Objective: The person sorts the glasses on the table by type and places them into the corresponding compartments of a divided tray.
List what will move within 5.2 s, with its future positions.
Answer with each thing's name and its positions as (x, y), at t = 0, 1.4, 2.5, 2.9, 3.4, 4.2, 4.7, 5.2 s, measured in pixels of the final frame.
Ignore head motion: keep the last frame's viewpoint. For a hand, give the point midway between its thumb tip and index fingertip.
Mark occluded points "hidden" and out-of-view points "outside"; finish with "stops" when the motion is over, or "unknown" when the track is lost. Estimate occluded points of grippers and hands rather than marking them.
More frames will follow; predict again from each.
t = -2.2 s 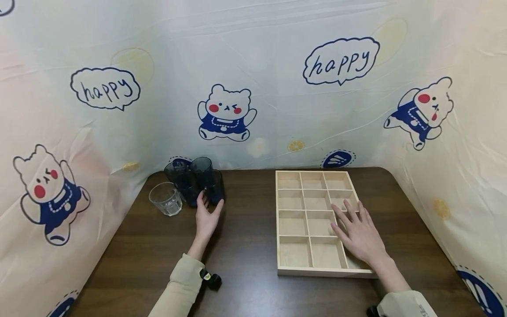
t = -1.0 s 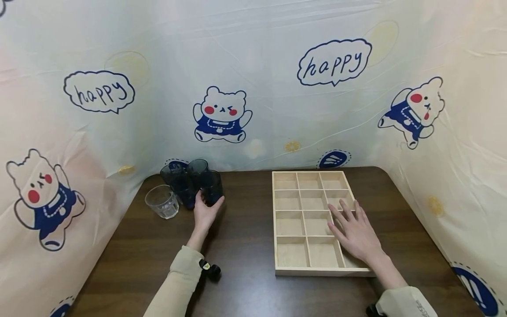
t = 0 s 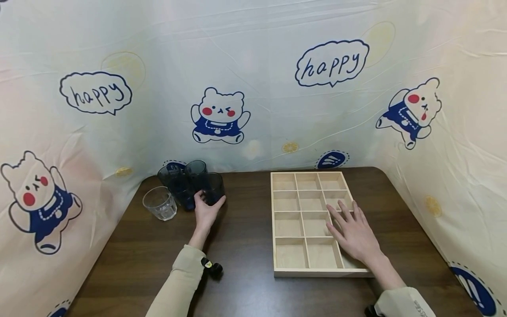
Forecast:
dark gray translucent glass: (212, 189) (215, 190) (229, 188) (233, 187) (242, 183) (254, 175) (262, 171) (270, 170)
left hand: (205, 194) (209, 191) (218, 188) (228, 186) (237, 182) (249, 174) (258, 170) (266, 168)

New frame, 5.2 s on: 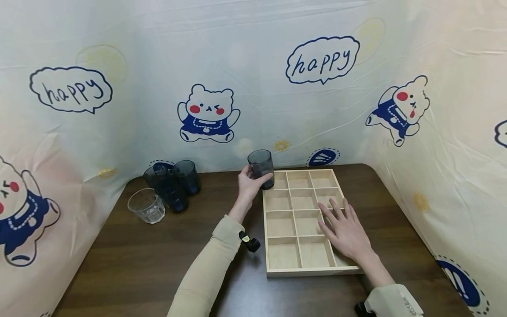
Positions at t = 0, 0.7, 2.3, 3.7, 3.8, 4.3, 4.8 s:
dark gray translucent glass: (261, 169) (271, 169) (273, 172) stops
left hand: (257, 167) (266, 168) (267, 173) (269, 177) stops

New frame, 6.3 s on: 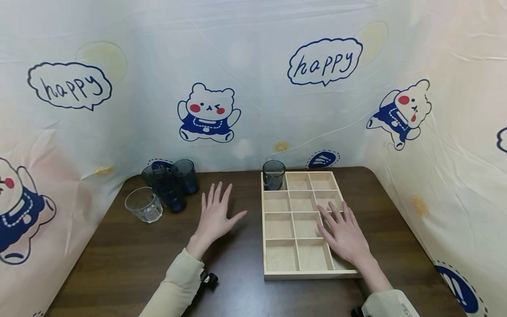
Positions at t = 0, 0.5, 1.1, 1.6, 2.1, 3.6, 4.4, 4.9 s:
left hand: (231, 199) (213, 208) (197, 212) (178, 208) (170, 206) (166, 200) stops

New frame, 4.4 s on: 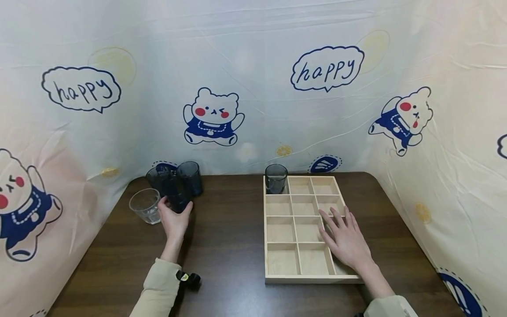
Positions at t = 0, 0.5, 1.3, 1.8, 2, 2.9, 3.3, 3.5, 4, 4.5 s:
dark gray translucent glass: (176, 195) (177, 194) (177, 194) (178, 194) (182, 195) (202, 195) (210, 194) (218, 194) (230, 194) (241, 193)
left hand: (170, 199) (171, 198) (170, 197) (174, 196) (177, 195) (195, 194) (206, 194) (214, 195) (225, 196) (235, 195)

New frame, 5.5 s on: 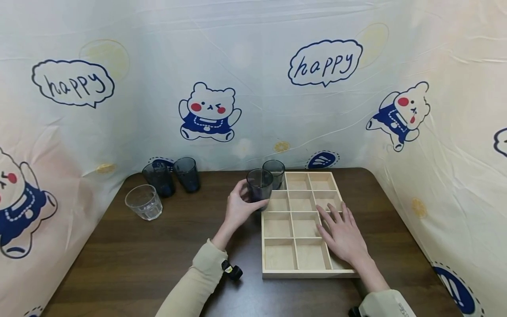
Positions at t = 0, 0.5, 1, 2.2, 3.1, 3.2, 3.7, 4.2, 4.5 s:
dark gray translucent glass: (260, 188) (267, 188) (274, 189) (277, 194) stops
left hand: (253, 191) (260, 190) (267, 189) (269, 196) (267, 199) (266, 199) (261, 196) (241, 195) (227, 194)

